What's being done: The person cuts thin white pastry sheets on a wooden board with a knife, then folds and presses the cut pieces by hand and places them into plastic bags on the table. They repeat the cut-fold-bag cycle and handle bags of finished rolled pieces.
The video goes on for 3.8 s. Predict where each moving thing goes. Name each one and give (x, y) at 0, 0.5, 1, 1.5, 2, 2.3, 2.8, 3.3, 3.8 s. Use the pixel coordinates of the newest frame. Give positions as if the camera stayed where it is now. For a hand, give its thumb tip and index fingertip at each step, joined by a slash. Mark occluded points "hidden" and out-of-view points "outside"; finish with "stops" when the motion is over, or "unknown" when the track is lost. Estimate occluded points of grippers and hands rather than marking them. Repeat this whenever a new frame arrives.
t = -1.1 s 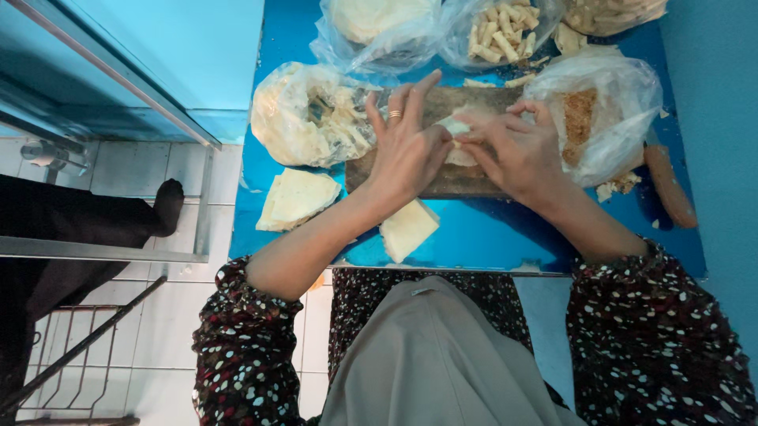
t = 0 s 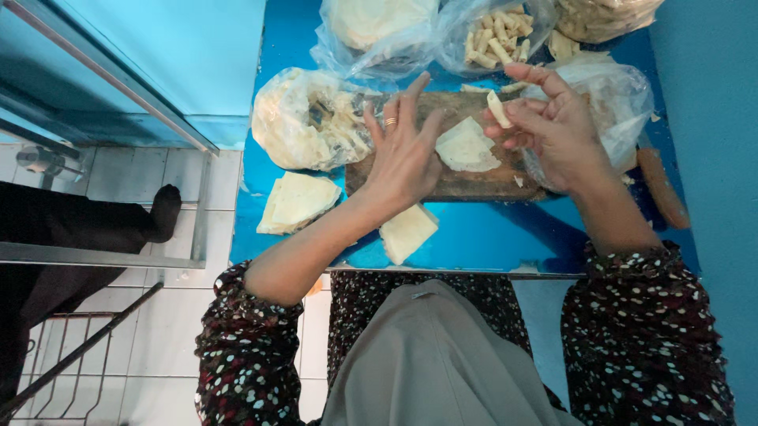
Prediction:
small rolled pastry piece: (499, 110) (478, 177) (483, 180) (462, 183) (444, 179) hidden hidden hidden hidden
knife with wooden handle: (654, 168) (654, 168) (650, 164) (719, 186) (485, 232) (487, 230) (497, 235) (662, 134) (649, 134)
left hand: (424, 157)/(443, 113) (449, 203)/(454, 178) (467, 189)/(470, 180) (456, 208)/(463, 183) (434, 201)/(442, 181) (439, 202)/(444, 186) (424, 195)/(426, 187) (449, 133)/(444, 117) (471, 46)/(481, 28)
right hand: (512, 107)/(511, 72) (515, 178)/(525, 117) (640, 195)/(684, 153) (694, 260)/(755, 238) (522, 290)/(536, 247) (528, 295)/(540, 251) (547, 295)/(541, 251) (654, 165)/(682, 120) (642, 171)/(671, 118)

